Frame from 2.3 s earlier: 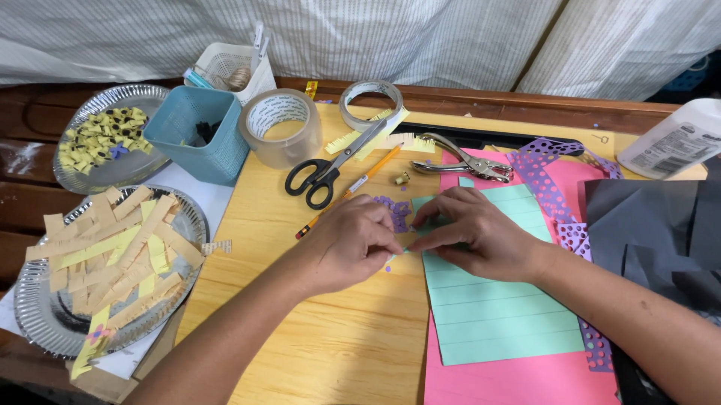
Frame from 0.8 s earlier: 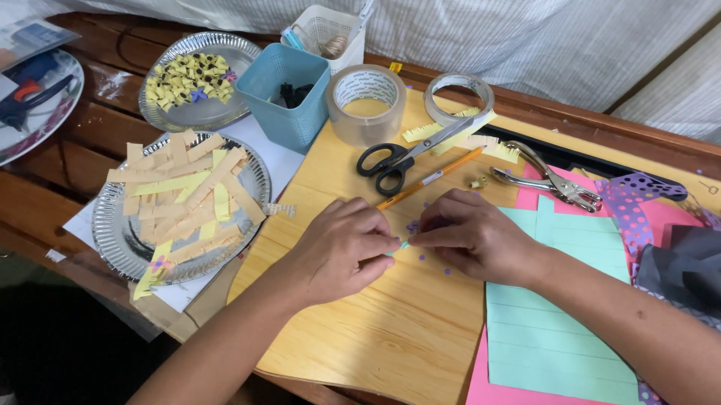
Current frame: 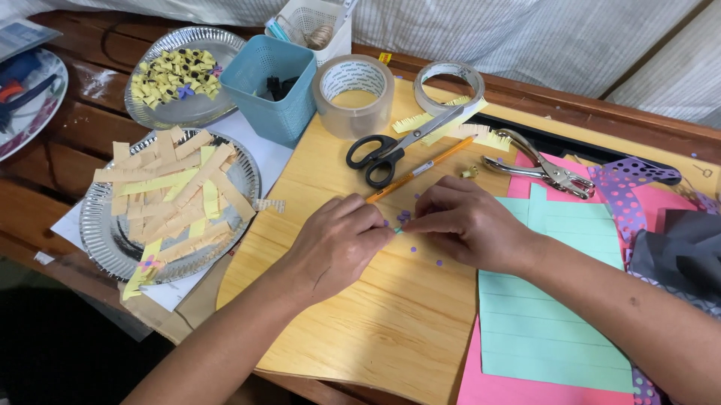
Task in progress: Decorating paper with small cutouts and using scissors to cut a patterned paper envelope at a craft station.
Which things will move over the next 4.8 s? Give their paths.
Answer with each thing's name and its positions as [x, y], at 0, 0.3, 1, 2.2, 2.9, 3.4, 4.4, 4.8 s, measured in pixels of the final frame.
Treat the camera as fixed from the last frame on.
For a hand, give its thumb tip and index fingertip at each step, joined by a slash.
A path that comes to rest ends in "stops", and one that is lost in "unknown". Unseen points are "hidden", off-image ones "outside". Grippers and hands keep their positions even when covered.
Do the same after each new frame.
thin twisted mint-green paper strip: [398, 231] [399, 230] [535, 234] [520, 236] [514, 239] [523, 240] [538, 247] [534, 251]
left hand: [385, 231]/[383, 242] [382, 226]/[382, 241] [492, 212]/[493, 219] [487, 231]/[476, 247] [484, 233]/[474, 251] [478, 239]/[492, 246] [497, 231]/[507, 245] [492, 238]/[503, 250]
right hand: [425, 227]/[406, 228] [420, 230]/[406, 229] [548, 166]/[540, 159] [518, 244]/[519, 235] [519, 244]/[512, 241] [538, 236]/[523, 242] [559, 256]/[548, 257] [558, 257]/[542, 260]

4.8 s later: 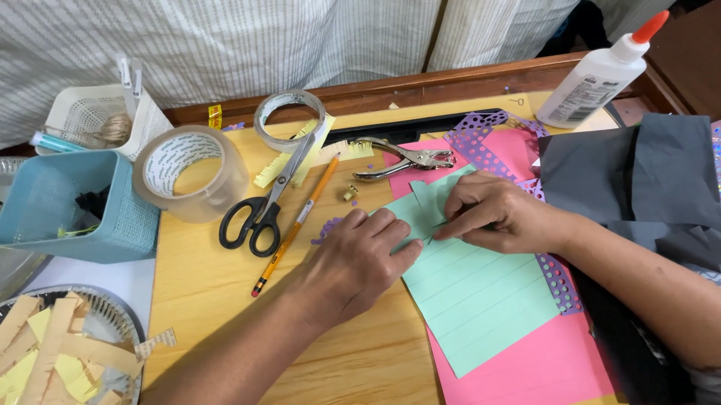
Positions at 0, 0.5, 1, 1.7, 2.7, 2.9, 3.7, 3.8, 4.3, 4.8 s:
thin twisted mint-green paper strip: [429, 240] [425, 241] [426, 231] [437, 243] [445, 219] [439, 226] stops
left hand: [389, 250]/[404, 253] [408, 255]/[404, 250] [411, 229]/[418, 229] [396, 239]/[393, 237] [415, 232]/[418, 253] [430, 261]/[415, 244] [407, 238]/[409, 242] [405, 239]/[408, 241] [409, 238]/[408, 236] [422, 234]/[426, 233]
right hand: [450, 233]/[440, 242] [431, 247]/[431, 244] [431, 238]/[437, 235] [440, 213]/[431, 216] [466, 206]/[458, 218] [454, 222]/[447, 223] [454, 218]/[449, 228] [456, 212]/[453, 229] [453, 207]/[457, 238] [468, 219]/[435, 210]

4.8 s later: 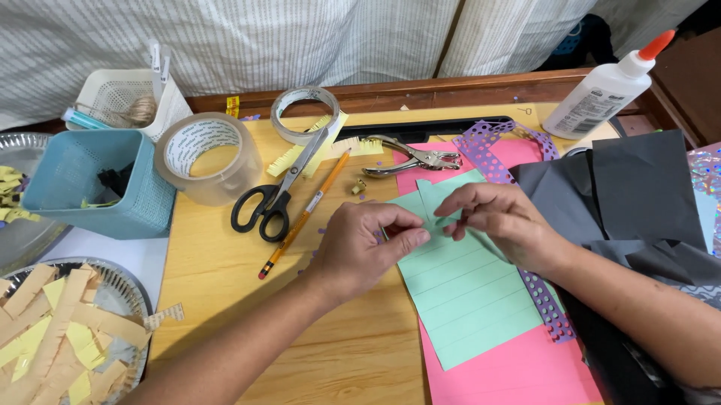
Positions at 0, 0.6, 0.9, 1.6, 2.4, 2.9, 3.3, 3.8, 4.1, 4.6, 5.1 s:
thin twisted mint-green paper strip: [439, 226] [440, 229] [434, 230] [430, 234] [426, 212] [422, 210] [425, 214] [423, 215] [426, 217] [421, 212] [429, 208]
left hand: [426, 232]/[429, 231] [424, 239]/[427, 238] [422, 241]/[426, 233] [420, 237]/[421, 238] [407, 228]/[408, 217] [397, 216]/[402, 203] [402, 216]/[409, 223] [406, 219]/[409, 207] [404, 224]/[408, 219] [400, 214]/[407, 202] [402, 220]/[412, 214]
right hand: [471, 221]/[439, 211] [444, 237]/[439, 223] [442, 236]/[437, 219] [441, 232]/[433, 228] [460, 209]/[458, 200] [462, 208]/[459, 202] [466, 202]/[461, 198] [472, 203]/[467, 203] [474, 203]/[469, 202] [476, 199]/[469, 197] [477, 195]/[471, 193]

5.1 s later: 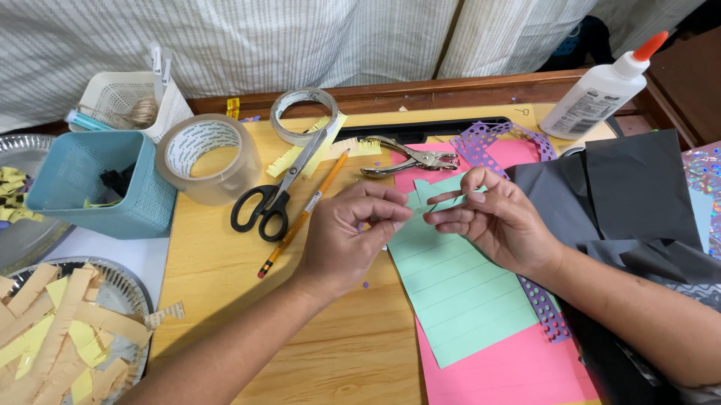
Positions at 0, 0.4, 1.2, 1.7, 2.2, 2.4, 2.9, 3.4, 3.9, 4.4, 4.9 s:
thin twisted mint-green paper strip: [427, 207] [432, 206] [434, 214] [444, 216] [442, 239] [441, 239] [445, 221] [440, 205] [441, 203] [451, 243] [424, 232]
left hand: [400, 218]/[409, 212] [403, 215]/[403, 197] [407, 218]/[406, 209] [401, 214]/[405, 216] [402, 215]/[413, 226] [401, 218]/[412, 227] [406, 212]/[416, 216] [406, 215]/[412, 209] [402, 212]/[408, 212] [405, 217]/[411, 224] [404, 235]/[414, 226]
right hand: [475, 194]/[469, 192] [475, 200]/[470, 197] [479, 196]/[470, 196] [471, 194]/[457, 203] [462, 208]/[457, 223] [460, 205]/[456, 224] [457, 195]/[454, 205] [465, 185]/[458, 191] [467, 184]/[463, 192] [467, 210]/[442, 205] [439, 235]/[431, 238]

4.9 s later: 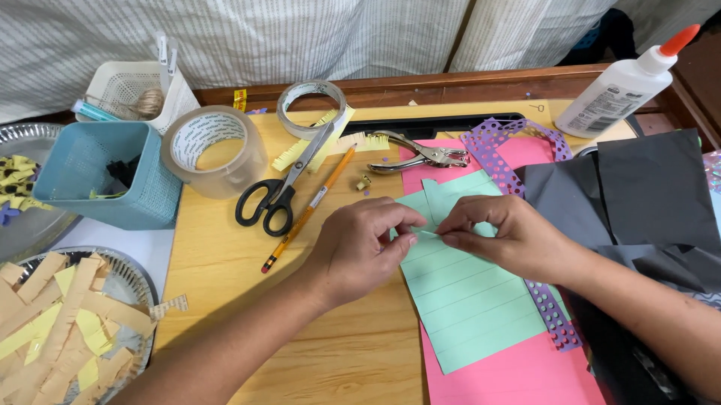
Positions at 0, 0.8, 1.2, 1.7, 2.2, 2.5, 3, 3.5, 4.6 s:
thin twisted mint-green paper strip: [430, 234] [424, 237] [416, 241] [420, 246] [422, 246] [423, 242] [420, 235] stops
left hand: [409, 236]/[420, 228] [409, 236]/[415, 226] [401, 241]/[409, 234] [397, 246]/[407, 244] [399, 246]/[407, 254] [397, 245]/[419, 243] [389, 236]/[395, 251] [385, 243]/[394, 255] [391, 252]/[395, 258]
right hand: [445, 238]/[437, 240] [444, 243]/[435, 246] [441, 241]/[427, 250] [449, 238]/[426, 247] [445, 238]/[423, 246] [443, 233]/[424, 242] [441, 231]/[424, 240] [441, 230]/[423, 238] [437, 239]/[420, 233]

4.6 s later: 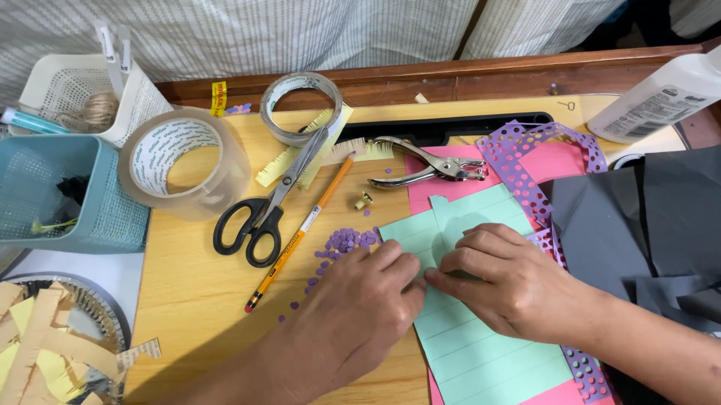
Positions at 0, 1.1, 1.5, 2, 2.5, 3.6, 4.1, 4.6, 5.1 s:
thin twisted mint-green paper strip: [425, 279] [429, 278] [429, 277] [427, 277] hidden [438, 262] [445, 265] [455, 258] [457, 253]
left hand: [396, 296]/[400, 300] [408, 269]/[397, 297] [397, 283]/[396, 300] [398, 277]/[395, 301] [397, 287]/[396, 304] [406, 279]/[398, 298] [417, 290]/[410, 295] [388, 279]/[385, 292] [389, 277]/[396, 280]
right hand: [451, 283]/[430, 273] [460, 284]/[437, 276] [456, 285]/[437, 275] [455, 285]/[436, 275] [454, 285]/[429, 273] [461, 263]/[450, 263] [462, 274]/[451, 265] [468, 269]/[449, 249] [477, 240]/[477, 229]

